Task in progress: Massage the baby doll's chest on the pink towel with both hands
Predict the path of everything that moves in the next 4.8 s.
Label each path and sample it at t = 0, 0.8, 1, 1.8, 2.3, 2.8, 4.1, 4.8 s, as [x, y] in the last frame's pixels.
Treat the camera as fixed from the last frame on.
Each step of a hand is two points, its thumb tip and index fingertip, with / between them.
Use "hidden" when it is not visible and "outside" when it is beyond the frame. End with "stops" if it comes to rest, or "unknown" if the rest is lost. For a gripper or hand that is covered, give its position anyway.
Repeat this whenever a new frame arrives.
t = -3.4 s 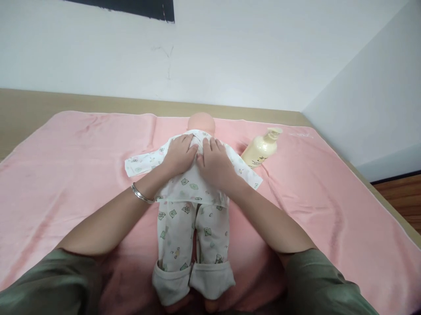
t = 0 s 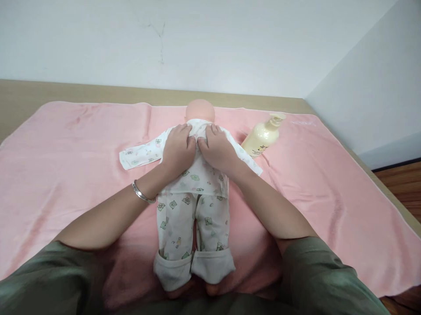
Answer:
right hand: [201, 138]/[207, 126] [202, 136]/[205, 124] [197, 149]/[198, 133] [204, 135]/[209, 124] [199, 140]/[200, 124] [201, 137]/[195, 121] [200, 129]/[194, 113] [289, 72]/[253, 71]

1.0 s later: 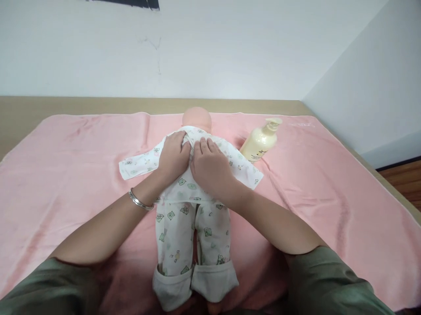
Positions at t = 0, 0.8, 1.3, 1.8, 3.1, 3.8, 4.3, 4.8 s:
left hand: [186, 140]/[192, 139] [194, 147]/[196, 135] [187, 142]/[193, 134] [183, 140]/[189, 132] unknown
right hand: [195, 157]/[195, 140] [202, 142]/[206, 130] [196, 147]/[197, 131] [198, 145]/[191, 129] [196, 137]/[190, 121] [278, 81]/[245, 79] [281, 78]/[269, 82] [257, 90]/[246, 118]

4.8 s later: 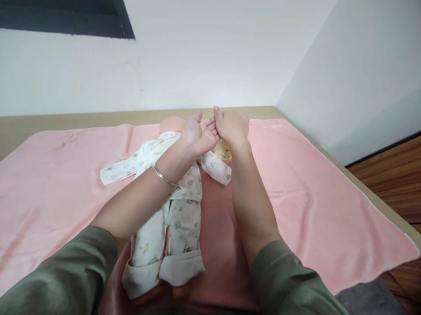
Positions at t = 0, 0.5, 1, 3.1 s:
left hand: [202, 105]/[226, 112] [122, 102]/[156, 96] [87, 91]/[115, 81] [136, 120]/[138, 99]
right hand: [212, 99]/[214, 122] [216, 100]/[218, 122] [220, 114]/[220, 114] [107, 134]/[115, 98]

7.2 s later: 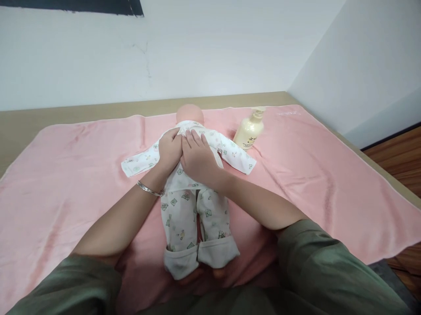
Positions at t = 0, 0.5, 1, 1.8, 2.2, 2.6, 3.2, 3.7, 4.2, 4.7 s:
left hand: [180, 136]/[186, 140] [178, 136]/[184, 129] [175, 137]/[181, 129] [175, 138]/[180, 130] [174, 138]/[181, 130] [175, 138]/[180, 129] [183, 137]/[187, 129] [187, 140]/[191, 136] stops
right hand: [185, 149]/[182, 133] [189, 142]/[191, 128] [188, 138]/[187, 124] [187, 146]/[189, 130] [183, 145]/[181, 131] [182, 155]/[178, 136] [189, 143]/[195, 127] [193, 136]/[199, 125] [193, 134]/[198, 123] [193, 138]/[195, 126]

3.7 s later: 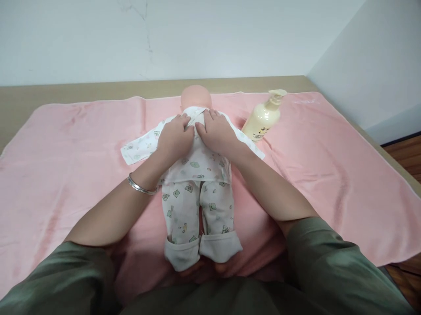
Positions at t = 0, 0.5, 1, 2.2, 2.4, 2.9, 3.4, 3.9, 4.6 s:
left hand: [191, 127]/[196, 123] [194, 129]/[199, 124] [193, 126]/[197, 125] [189, 124]/[192, 114] [190, 125]/[191, 114] [194, 127]/[199, 122] [197, 129]/[201, 124] [190, 124]/[195, 120] [196, 131]/[197, 118]
right hand: [198, 123]/[206, 110] [199, 121]/[205, 109] [199, 126]/[201, 112] [194, 129]/[195, 114] [197, 123]/[201, 111] [196, 123]/[203, 111] [206, 120]/[206, 114] [200, 122]/[200, 120] [201, 121]/[202, 114]

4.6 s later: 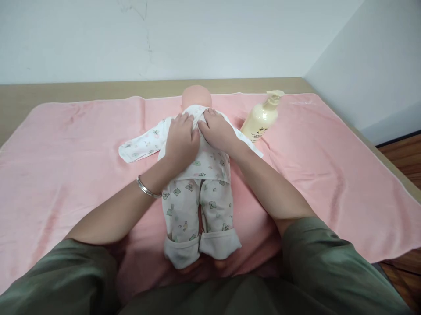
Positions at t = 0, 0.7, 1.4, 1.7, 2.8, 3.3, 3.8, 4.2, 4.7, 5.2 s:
right hand: [201, 120]/[202, 113] [202, 117]/[198, 122] [200, 119]/[200, 115] [196, 130]/[195, 125] [197, 122]/[196, 110] [199, 120]/[202, 112] [196, 128]/[196, 117] [198, 125]/[201, 116] [201, 120]/[202, 114] [199, 121]/[200, 117]

